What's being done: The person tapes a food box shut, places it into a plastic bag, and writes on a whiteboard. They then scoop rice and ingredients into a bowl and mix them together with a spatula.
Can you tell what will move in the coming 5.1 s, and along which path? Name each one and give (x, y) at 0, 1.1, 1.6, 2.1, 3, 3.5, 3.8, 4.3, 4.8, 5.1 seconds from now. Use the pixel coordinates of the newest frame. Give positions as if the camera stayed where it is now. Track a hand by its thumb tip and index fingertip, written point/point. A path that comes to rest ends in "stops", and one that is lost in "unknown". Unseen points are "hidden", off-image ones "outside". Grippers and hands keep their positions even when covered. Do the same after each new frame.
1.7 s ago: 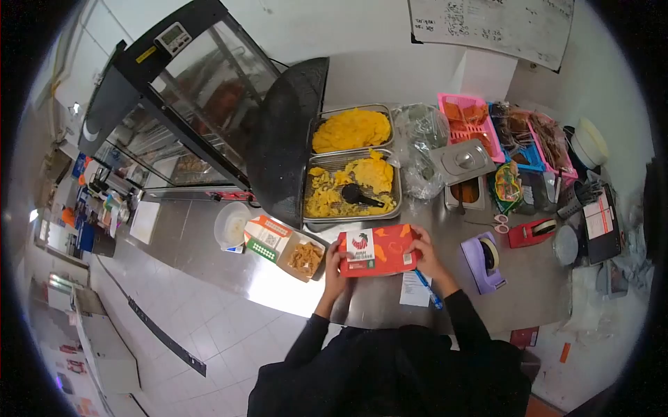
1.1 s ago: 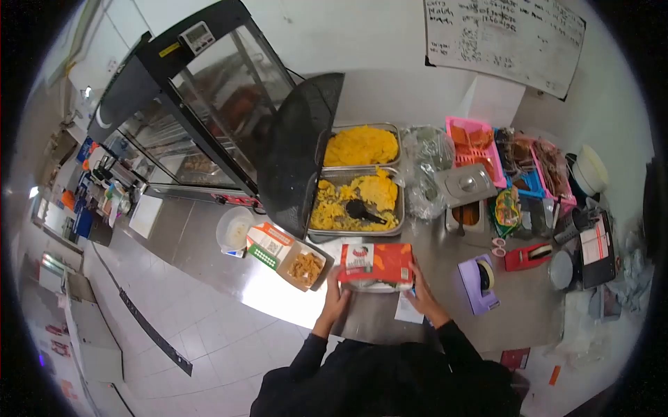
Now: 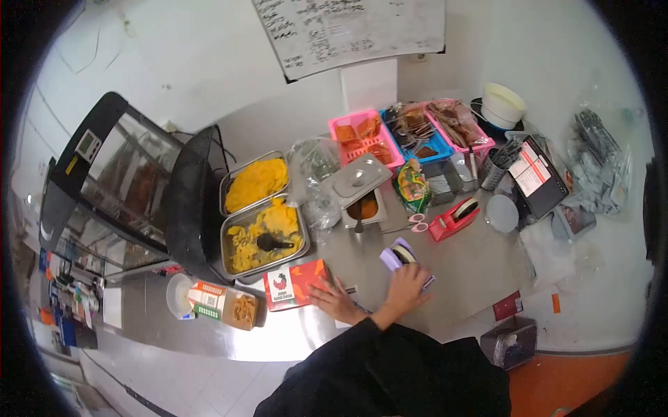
red food box: (296, 285) (298, 284) (302, 284) (313, 285) (303, 291) stops
small white and orange food box: (223, 304) (223, 304) (223, 304) (267, 319) (304, 294) (312, 284) (314, 284) (315, 283) (408, 294) (486, 275)
left hand: (427, 287)/(426, 267) (338, 293)/(338, 289) (267, 313)/(250, 311) (261, 337)/(259, 333) (294, 306)/(283, 298) (324, 307)/(310, 286) (332, 302)/(318, 277) (321, 302)/(324, 279) (371, 271)/(369, 262) (385, 286)/(386, 291)
right hand: (318, 300)/(312, 287) (317, 301)/(313, 289) (315, 299)/(311, 294) (329, 294)/(329, 289) (324, 296)/(306, 287) (329, 295)/(329, 269) (342, 289)/(346, 272) (338, 303)/(352, 270) (410, 320)/(426, 280) (484, 292)/(502, 268)

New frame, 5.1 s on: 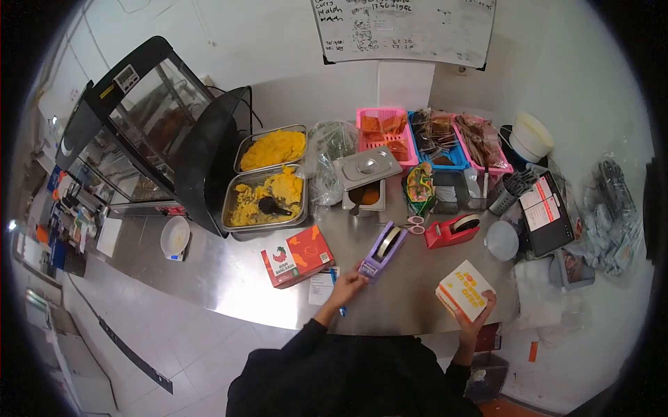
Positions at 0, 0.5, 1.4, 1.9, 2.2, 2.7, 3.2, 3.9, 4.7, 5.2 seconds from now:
red food box: (297, 256) (297, 256) (297, 256) (297, 256) (297, 256) (297, 256) (357, 245) (481, 284) (448, 277) (448, 277)
small white and orange food box: (466, 292) (409, 272) (410, 273) (447, 271) (388, 264) (295, 251) (323, 258) (476, 273) (471, 265) (471, 265)
white paper receipt: (322, 289) (322, 289) (410, 279) (448, 278) (390, 275) (301, 255) (326, 266) (476, 278) (476, 268) (476, 268)
left hand: (366, 275)/(365, 281) (393, 280)/(373, 252) (378, 276)/(372, 264) (365, 269)/(364, 268) (352, 268)/(352, 245) (274, 253)/(270, 245) (301, 265)/(294, 246) (479, 263)/(470, 238) (543, 202)/(539, 187) (530, 209)/(525, 196)
right hand: (458, 308)/(484, 290) (403, 286)/(427, 267) (402, 298)/(416, 276) (436, 296)/(459, 276) (385, 289)/(393, 270) (306, 266)/(301, 243) (330, 282)/(335, 259) (509, 285)/(508, 275) (512, 301)/(524, 288) (519, 295)/(526, 285)

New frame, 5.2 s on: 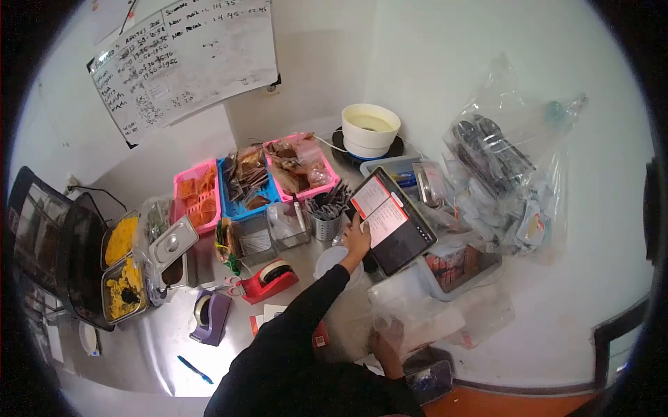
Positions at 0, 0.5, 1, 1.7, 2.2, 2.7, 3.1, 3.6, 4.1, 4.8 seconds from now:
clear plastic carrier bag: (409, 318) (399, 323) (397, 326) (389, 334) (377, 377) (278, 385) (183, 380) (217, 399) (276, 406) (285, 373)
left hand: (367, 221)/(356, 208) (377, 357)/(382, 355) (378, 334)/(383, 320) (383, 339)/(390, 333) (337, 374)/(349, 366) (222, 372)/(226, 374) (150, 381)/(153, 385) (180, 376)/(174, 383) (233, 397)/(239, 384) (238, 370)/(233, 357)
right hand: (375, 327)/(382, 313) (380, 333)/(382, 326) (392, 316)/(394, 311) (335, 359)/(330, 357) (424, 365)/(416, 356) (373, 368)/(371, 359) (299, 342)/(317, 328) (274, 406)/(277, 407) (349, 374)/(367, 380) (332, 357)/(326, 346)

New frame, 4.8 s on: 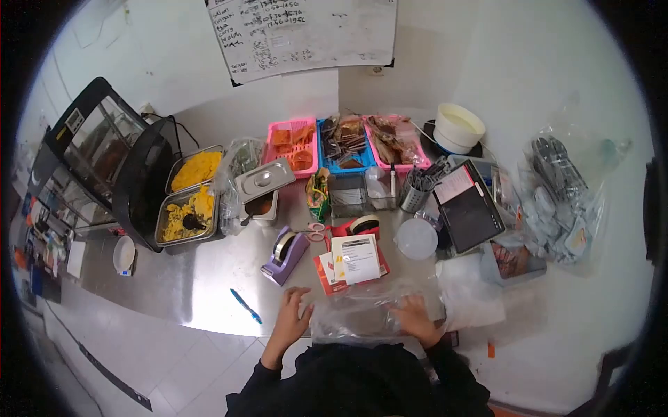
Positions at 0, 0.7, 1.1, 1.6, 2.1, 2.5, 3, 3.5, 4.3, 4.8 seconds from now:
red food box: (336, 271) (336, 271) (336, 271) (336, 271) (336, 271) (336, 271) (329, 262) (350, 321) (343, 312) (348, 305)
small white and orange food box: (354, 256) (354, 256) (354, 256) (354, 256) (354, 256) (354, 256) (357, 257) (380, 316) (373, 306) (380, 303)
white paper receipt: (359, 260) (359, 260) (359, 260) (359, 260) (359, 260) (359, 260) (363, 261) (384, 317) (374, 309) (390, 310)
clear plastic carrier bag: (360, 316) (375, 305) (377, 305) (371, 305) (371, 310) (371, 308) (367, 306) (367, 306) (376, 301) (383, 303)
small clear plastic packet: hidden (376, 179) (378, 185) (377, 180) (380, 260) (379, 311) hidden hidden hidden hidden
left hand: (314, 305)/(312, 292) (380, 314)/(370, 291) (375, 311)/(367, 286) (372, 310)/(366, 287) (373, 309)/(367, 283) (353, 307)/(359, 302) (346, 267)/(320, 247) (356, 326)/(336, 304) (333, 290)/(330, 278) (390, 328)/(400, 290)
right hand: (397, 314)/(394, 303) (381, 179)/(384, 174) (384, 168)/(381, 166) (380, 170)/(376, 162) (399, 284)/(395, 275) (394, 311)/(399, 309) (365, 251)/(374, 230) (385, 313)/(390, 293) (373, 309)/(391, 280) (403, 284)/(406, 275)

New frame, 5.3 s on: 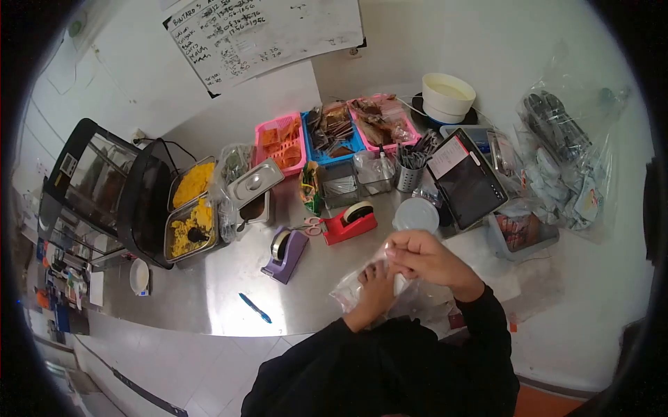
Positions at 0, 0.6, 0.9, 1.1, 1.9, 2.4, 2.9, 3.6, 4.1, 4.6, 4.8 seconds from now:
red food box: (353, 292) (382, 265) (394, 296) (401, 296) (388, 316) (311, 273) (351, 284) (311, 274) (346, 304) stops
small white and orange food box: (380, 284) (376, 261) (391, 283) (396, 270) (359, 289) (330, 280) (323, 274) (328, 275) (329, 287) stops
white paper receipt: (386, 286) (378, 263) (387, 264) (392, 264) (359, 293) (338, 279) (323, 269) (328, 271) (330, 291) (326, 296) (326, 296)
clear plastic carrier bag: (384, 284) (387, 273) (382, 273) (399, 275) (339, 294) (327, 287) (306, 286) (326, 292) (320, 288) (321, 274) (319, 273)
thin white cable tie: hidden hidden hidden hidden hidden hidden hidden (312, 193) (329, 279) (314, 275) (312, 276)
left hand: (396, 292)/(392, 259) (359, 307)/(374, 295) (382, 270)/(367, 229) (408, 289)/(369, 234) (355, 289)/(343, 285) (331, 274)/(330, 265) (318, 286)/(323, 274) (322, 286)/(323, 275) (315, 272)/(312, 268) (309, 276)/(302, 265) (307, 278)/(299, 270)
right hand: (388, 253)/(382, 260) (404, 216)/(396, 193) (388, 261)/(380, 214) (409, 254)/(393, 208) (376, 260)/(373, 253) (379, 253)/(380, 251) (337, 180)/(338, 179) (315, 189)/(320, 184) (333, 276)/(330, 268) (327, 282)/(318, 276) (325, 281)/(319, 274)

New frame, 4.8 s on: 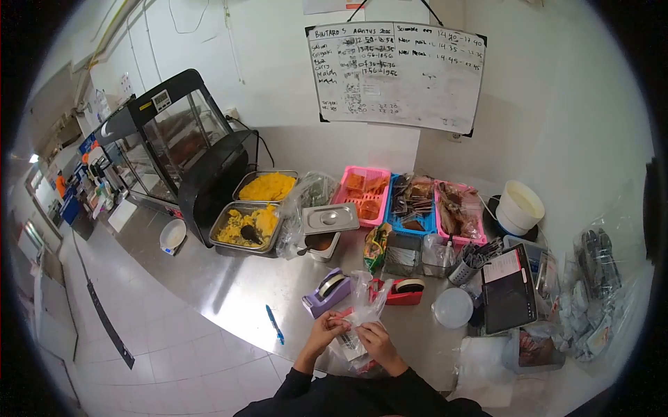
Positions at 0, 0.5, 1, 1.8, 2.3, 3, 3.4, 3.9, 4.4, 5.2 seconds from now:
red food box: (363, 363) (363, 363) (363, 363) (349, 319) (351, 331) (351, 331) (355, 336) (333, 373) hidden hidden
small white and orange food box: (355, 342) (355, 342) (355, 342) (362, 330) (357, 333) (357, 333) (359, 330) (331, 378) hidden hidden
white paper receipt: (353, 345) (353, 345) (353, 345) (358, 331) (352, 331) (352, 331) (357, 327) hidden hidden hidden
clear plastic carrier bag: (360, 325) (360, 327) (363, 319) (360, 315) (356, 319) (356, 319) (358, 320) (348, 367) hidden hidden
left hand: (345, 324)/(341, 314) (346, 325)/(342, 315) (349, 326)/(343, 317) (312, 300)/(309, 291) (307, 302)/(304, 303) (301, 311)/(297, 289) (300, 302)/(294, 287) (358, 342)/(353, 312) unknown
right hand: (361, 333)/(359, 326) (365, 337)/(360, 328) (365, 336)/(362, 325) (346, 339)/(348, 336) (308, 330)/(307, 327) (314, 311)/(322, 303) (350, 325)/(374, 325) (345, 395)/(366, 389) unknown

